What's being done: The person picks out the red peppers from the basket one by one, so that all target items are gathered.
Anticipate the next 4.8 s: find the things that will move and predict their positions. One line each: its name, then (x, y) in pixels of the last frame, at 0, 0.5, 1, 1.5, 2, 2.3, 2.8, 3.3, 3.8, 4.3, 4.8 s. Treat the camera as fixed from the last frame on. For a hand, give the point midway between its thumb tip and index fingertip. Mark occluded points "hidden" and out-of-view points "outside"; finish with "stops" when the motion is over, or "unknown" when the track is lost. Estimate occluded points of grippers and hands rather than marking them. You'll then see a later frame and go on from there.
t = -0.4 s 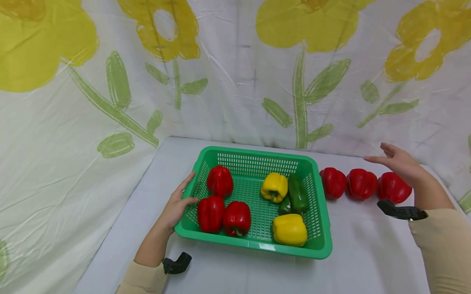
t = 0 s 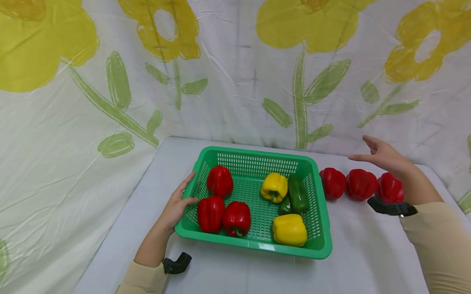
right hand: (354, 146) (333, 144) (310, 144) (279, 149) (252, 162) (241, 167) (231, 174) (224, 182) (218, 188) (213, 184) (215, 183)

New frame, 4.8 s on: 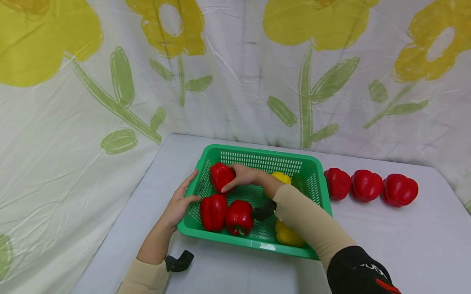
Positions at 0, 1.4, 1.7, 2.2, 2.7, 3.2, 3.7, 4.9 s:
red bell pepper: (222, 177) (252, 171) (261, 171) (274, 171) (288, 175) (310, 178) (333, 184) (357, 199)
right hand: (218, 182) (247, 172) (256, 172) (269, 172) (283, 175) (306, 177) (328, 184) (352, 198)

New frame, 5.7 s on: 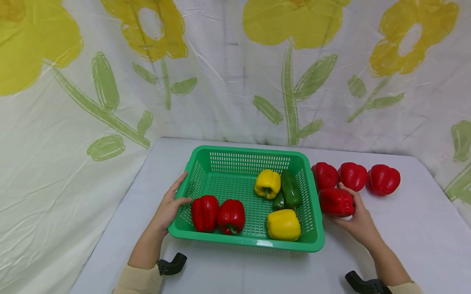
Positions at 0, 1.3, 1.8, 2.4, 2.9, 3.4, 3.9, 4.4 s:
red bell pepper: (336, 203) (331, 210) (331, 219) (329, 208) stops
right hand: (332, 202) (330, 212) (329, 214) (338, 207) (340, 183) (315, 171) (294, 163) (276, 161)

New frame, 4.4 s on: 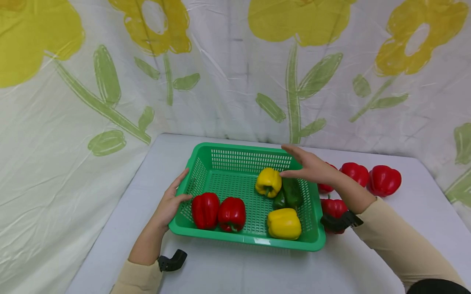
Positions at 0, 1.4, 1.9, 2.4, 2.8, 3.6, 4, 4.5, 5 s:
red bell pepper: (205, 211) (205, 211) (205, 211) (205, 210) (205, 210) (205, 209) (207, 205) (219, 198) (235, 190)
right hand: (278, 160) (221, 191) (210, 204) (208, 208) (207, 208) (205, 206) (207, 200) (219, 194) (235, 186)

